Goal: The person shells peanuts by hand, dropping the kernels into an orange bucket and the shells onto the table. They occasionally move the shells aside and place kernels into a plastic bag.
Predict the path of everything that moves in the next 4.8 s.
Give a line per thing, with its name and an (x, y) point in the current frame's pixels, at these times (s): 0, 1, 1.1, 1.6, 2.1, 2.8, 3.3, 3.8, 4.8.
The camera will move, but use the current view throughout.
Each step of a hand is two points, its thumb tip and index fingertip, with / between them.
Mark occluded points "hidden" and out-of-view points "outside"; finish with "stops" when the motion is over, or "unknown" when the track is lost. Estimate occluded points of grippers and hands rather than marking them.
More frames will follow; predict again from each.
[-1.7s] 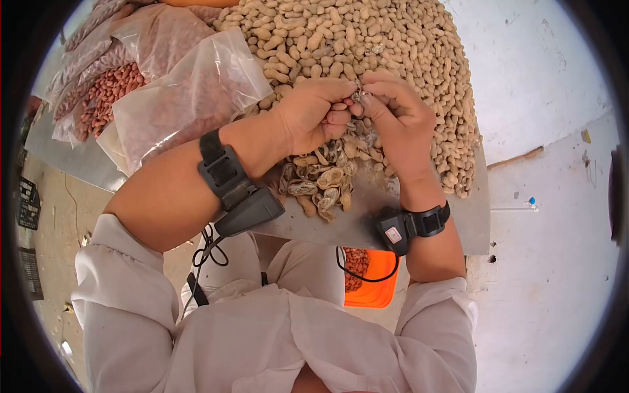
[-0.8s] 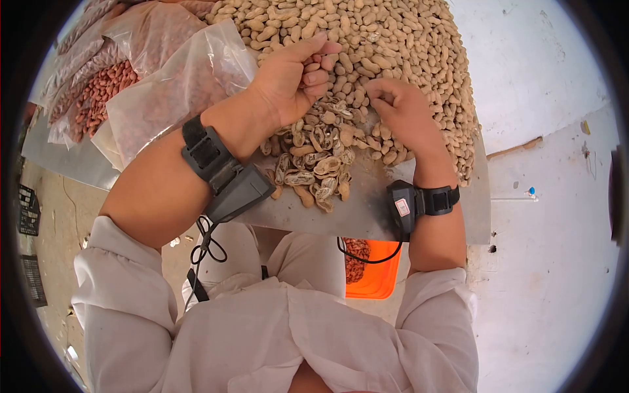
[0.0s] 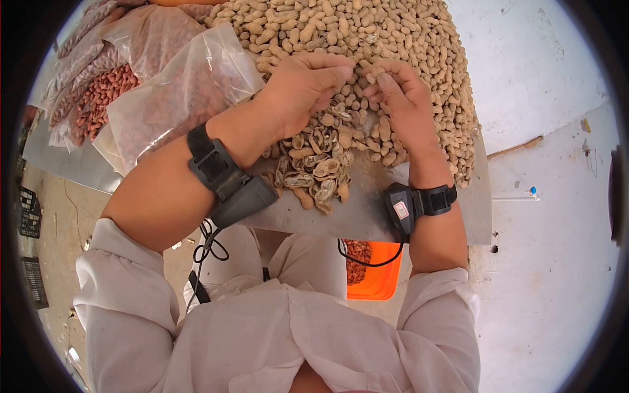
peanut pod: (374, 73) (366, 77) (369, 77) (365, 84) (366, 87) (365, 72) (370, 73) (367, 70) (365, 76)
left hand: (350, 70)/(354, 67) (364, 75)/(366, 70) (368, 78)/(371, 72) (361, 87)/(362, 87) (366, 89)/(366, 91) (363, 79)/(364, 74) (365, 80)/(362, 76) (355, 71)/(355, 69) (337, 63)/(347, 67)
right hand: (377, 77)/(371, 72) (378, 81)/(367, 60) (383, 80)/(371, 56) (360, 97)/(355, 69) (361, 96)/(355, 79) (374, 83)/(370, 70) (376, 82)/(376, 73) (377, 78)/(369, 67) (374, 81)/(369, 66)

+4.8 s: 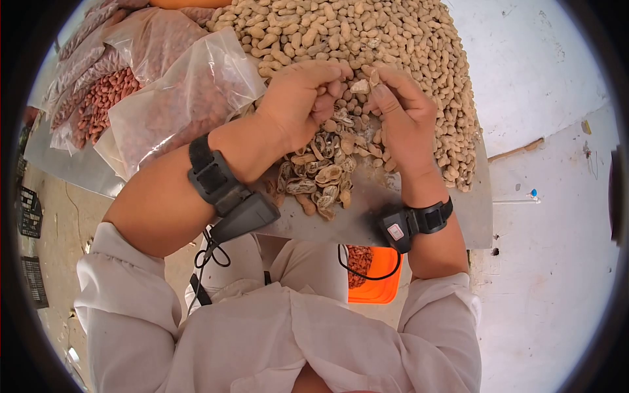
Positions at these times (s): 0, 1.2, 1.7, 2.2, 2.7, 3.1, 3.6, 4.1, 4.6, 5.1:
left hand: (339, 69)/(349, 73) (366, 92)/(369, 89) (360, 91)/(363, 91) (362, 91)/(363, 96) (368, 93)/(369, 92) (371, 90)/(373, 87) (369, 95)/(372, 92) (354, 82)/(364, 81) (350, 80)/(363, 81) (344, 75)/(343, 88)
right hand: (376, 88)/(371, 72) (373, 92)/(365, 80) (366, 93)/(359, 83) (370, 90)/(363, 83) (371, 85)/(365, 83) (370, 85)/(364, 83) (380, 83)/(375, 83) (380, 80)/(369, 72) (365, 86)/(357, 74) (358, 95)/(356, 81)

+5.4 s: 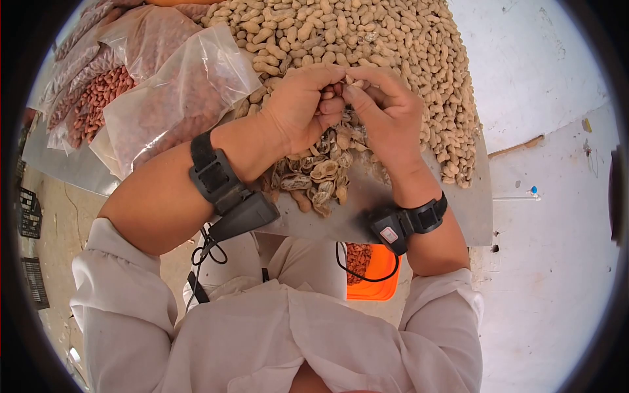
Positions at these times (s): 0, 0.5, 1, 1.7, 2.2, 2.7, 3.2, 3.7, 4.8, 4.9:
peanut pod: hidden hidden (388, 123) (374, 80) (358, 76) (360, 78) (358, 74) (350, 77) hidden hidden
peanut pod: hidden hidden hidden hidden hidden hidden hidden hidden (369, 107) (377, 88)
left hand: (340, 68)/(331, 84) (315, 33)/(325, 46) (315, 38)/(324, 49) (365, 81)/(372, 71) (361, 73)/(361, 74) (357, 72)/(357, 77) (344, 65)/(355, 75) (340, 66)/(339, 78) (330, 50)/(339, 55) (344, 62)/(352, 63)
right hand: (352, 91)/(350, 75) (346, 101)/(341, 94) (395, 125)/(398, 117) (392, 87)/(382, 74) (363, 88)/(357, 83) (365, 81)/(358, 88) (373, 77)/(370, 70) (361, 83)/(363, 70) (376, 113)/(374, 99) (377, 90)/(374, 80)

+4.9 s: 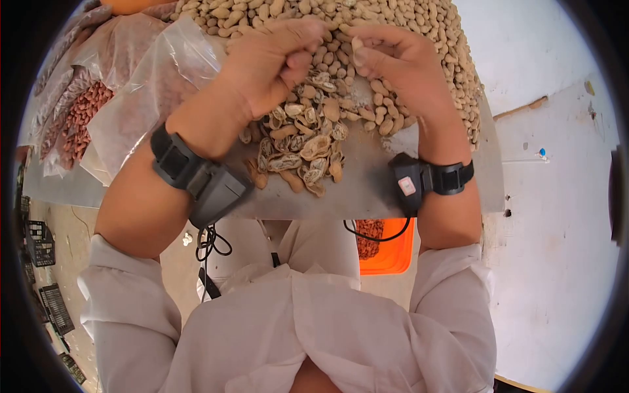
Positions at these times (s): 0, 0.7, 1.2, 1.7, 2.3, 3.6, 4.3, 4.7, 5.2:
peanut pod: (358, 49) (341, 40) (344, 30) (317, 36) (332, 25) hidden hidden hidden hidden
handful of red peanut kernels: hidden (307, 46) (306, 41) (305, 57) (297, 55) (248, 14) hidden hidden (291, 53)
left hand: (315, 26)/(326, 27) (343, 51)/(338, 56) (339, 38)/(341, 42) (310, 31)/(311, 46) (301, 25)/(313, 32) outside outside (368, 24)/(348, 30) outside
right hand: (359, 51)/(354, 41) (344, 41)/(337, 40) (355, 31)/(343, 28) (333, 45)/(331, 36) (356, 31)/(346, 22) (299, 70)/(289, 73) (337, 7)/(324, 1) (351, 19)/outside (335, 38)/(291, 23)

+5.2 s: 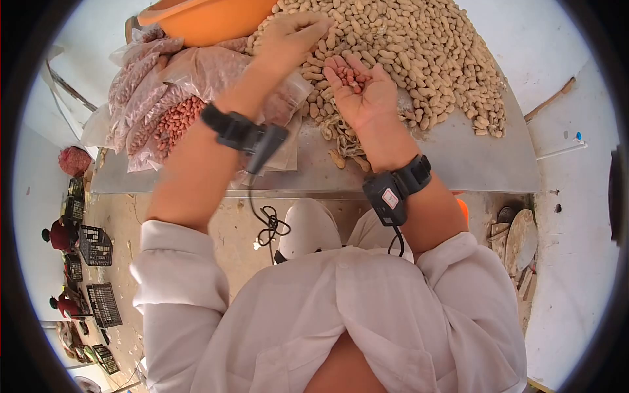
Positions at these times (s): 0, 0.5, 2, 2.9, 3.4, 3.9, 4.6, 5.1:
handful of red peanut kernels: (351, 78) (337, 66) hidden hidden hidden hidden hidden hidden
clear plastic bag of kernels: (270, 108) (260, 119) (230, 112) (252, 116) stops
bunch of empty peanut shells: (343, 136) (343, 136) (343, 136) (343, 136) (343, 136) (357, 128) (365, 121) (399, 75)
left hand: (323, 29)/(333, 32) (270, 78)/(291, 66) (203, 61)/(207, 56) (272, 73)/(284, 68) (314, 169)/(318, 147) (340, 154)/(344, 139) stops
right hand: (377, 65)/(347, 57) (362, 45)/(334, 48) (266, 56)/(270, 57) (329, 85)/(332, 82) (390, 145)/(384, 96) (353, 152)/(349, 114) (365, 134)/(361, 114) (392, 85)/(396, 67)

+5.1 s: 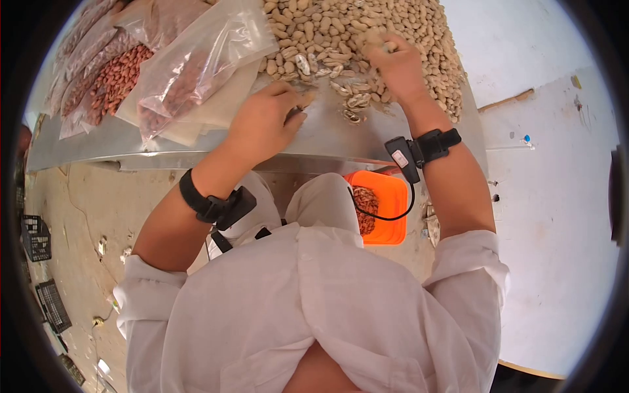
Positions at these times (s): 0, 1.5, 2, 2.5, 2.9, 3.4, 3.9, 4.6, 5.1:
small bunch of peanut shell pieces: (350, 93) (350, 93) (350, 93) (344, 91) (326, 89) (331, 93) (327, 93) stops
left hand: (299, 115)/(303, 103) (303, 113)/(307, 100) (294, 109)/(301, 96) (287, 104)/(292, 90) (288, 108)/(293, 96) (289, 114)/(297, 98) (288, 112)/(295, 99) (283, 110)/(292, 100) (283, 110)/(295, 98)
right hand: (366, 52)/(372, 36) (420, 212)/(422, 207) (447, 169)/(442, 163) (347, 66)/(325, 51) (317, 60)/(293, 52) (328, 65)/(319, 64) (311, 64)/(298, 62) (339, 62)/(322, 58) (320, 62)/(314, 58)

